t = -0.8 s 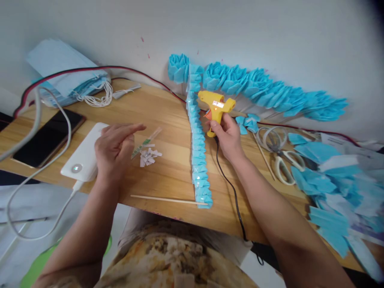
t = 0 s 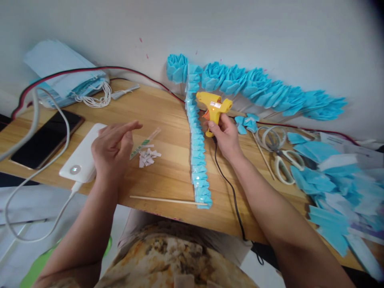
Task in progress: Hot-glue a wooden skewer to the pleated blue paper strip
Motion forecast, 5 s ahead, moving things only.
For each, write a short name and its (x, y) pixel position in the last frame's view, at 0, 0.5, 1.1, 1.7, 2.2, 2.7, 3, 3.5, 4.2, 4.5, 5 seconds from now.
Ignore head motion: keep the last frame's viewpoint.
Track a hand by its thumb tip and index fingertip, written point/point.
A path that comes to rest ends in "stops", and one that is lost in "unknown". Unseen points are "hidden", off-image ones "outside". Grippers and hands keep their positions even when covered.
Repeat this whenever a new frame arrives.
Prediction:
yellow hot glue gun: (215, 107) (219, 104) (218, 98) (220, 93) (222, 88) (231, 77) (254, 115) (282, 128) (272, 131) (267, 132) (266, 131)
left hand: (129, 132)/(141, 126) (128, 134)/(143, 128) (132, 130)/(144, 128) (131, 134)/(147, 130) (133, 132)/(143, 124) (135, 130)/(147, 140) (106, 126)/(146, 133) (138, 133)/(137, 149) (125, 130)/(136, 135) (126, 136)/(140, 128) (115, 134)/(127, 129)
right hand: (209, 121)/(209, 119) (214, 116)/(211, 114) (214, 109)/(210, 110) (215, 106)/(209, 104) (217, 103)/(212, 97) (224, 94)/(219, 92) (252, 130)/(244, 128) (285, 135)/(274, 139) (278, 140)/(264, 141) (273, 138)/(262, 143) (270, 139)/(260, 142)

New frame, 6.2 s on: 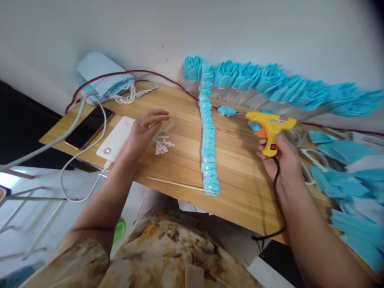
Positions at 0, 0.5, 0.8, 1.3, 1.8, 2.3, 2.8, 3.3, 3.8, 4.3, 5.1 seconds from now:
left hand: (163, 123)/(171, 120) (164, 122)/(162, 131) (153, 111)/(159, 131) (154, 113)/(162, 119) (160, 117)/(164, 114) unknown

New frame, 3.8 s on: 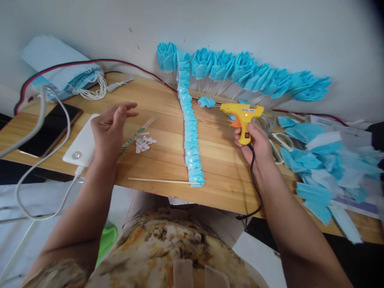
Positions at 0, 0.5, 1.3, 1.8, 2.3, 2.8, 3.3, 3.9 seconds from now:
left hand: (123, 104)/(137, 108) (127, 114)/(136, 107) (132, 123)/(141, 107) (134, 110)/(142, 122) (139, 114)/(145, 119) (138, 123)/(147, 121) (135, 122)/(144, 125) (131, 122)/(141, 125)

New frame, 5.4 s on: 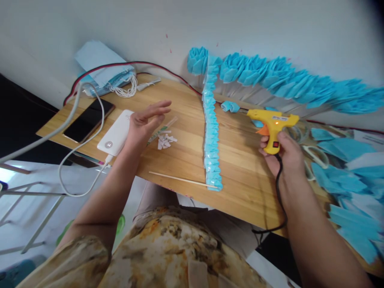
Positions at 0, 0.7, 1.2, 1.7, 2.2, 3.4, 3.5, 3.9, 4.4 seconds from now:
left hand: (168, 115)/(170, 110) (172, 119)/(172, 116) (152, 116)/(154, 122) (163, 115)/(167, 111) (160, 103)/(166, 119) (157, 105)/(163, 107) (158, 107)/(161, 105) (156, 119)/(159, 121) (150, 109)/(153, 120)

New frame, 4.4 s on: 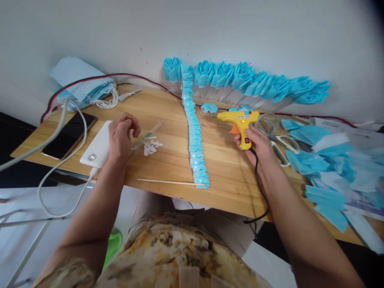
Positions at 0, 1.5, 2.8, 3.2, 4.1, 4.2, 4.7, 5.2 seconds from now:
yellow hot glue gun: (241, 121) (226, 142) (234, 131) (235, 128) (220, 145) (219, 144) (227, 137) (230, 136)
left hand: (131, 118)/(136, 128) (172, 180)/(176, 178) (164, 179)/(166, 180) (163, 179)/(166, 180) (159, 178)/(164, 178) (159, 178)/(164, 178) (159, 178)/(165, 175) (164, 117)/(170, 115)
right hand: (242, 130)/(240, 129) (230, 150)/(232, 149) (240, 140)/(230, 141) (240, 137)/(232, 139) (227, 151)/(228, 155) (227, 150)/(228, 154) (233, 146)/(231, 149) (237, 145)/(231, 147)

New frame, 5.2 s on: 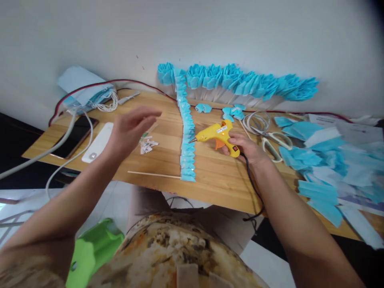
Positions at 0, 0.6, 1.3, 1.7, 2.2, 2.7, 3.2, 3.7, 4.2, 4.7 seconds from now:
yellow hot glue gun: (220, 133) (220, 133) (220, 132) (221, 132) (220, 132) (225, 127) (221, 140) (220, 139) stops
left hand: (155, 117)/(161, 115) (173, 87)/(180, 90) (175, 93)/(178, 96) (174, 94)/(178, 97) (179, 89)/(183, 93) (167, 98)/(170, 92) (150, 175)/(155, 173) (139, 145)/(143, 144) (149, 156)/(156, 154) (148, 146)/(144, 160)
right hand: (225, 141)/(222, 144) (226, 139)/(222, 144) (226, 141)/(222, 144) (226, 141)/(221, 143) (226, 139)/(223, 143) (229, 138)/(224, 138) (227, 147)/(226, 151) unknown

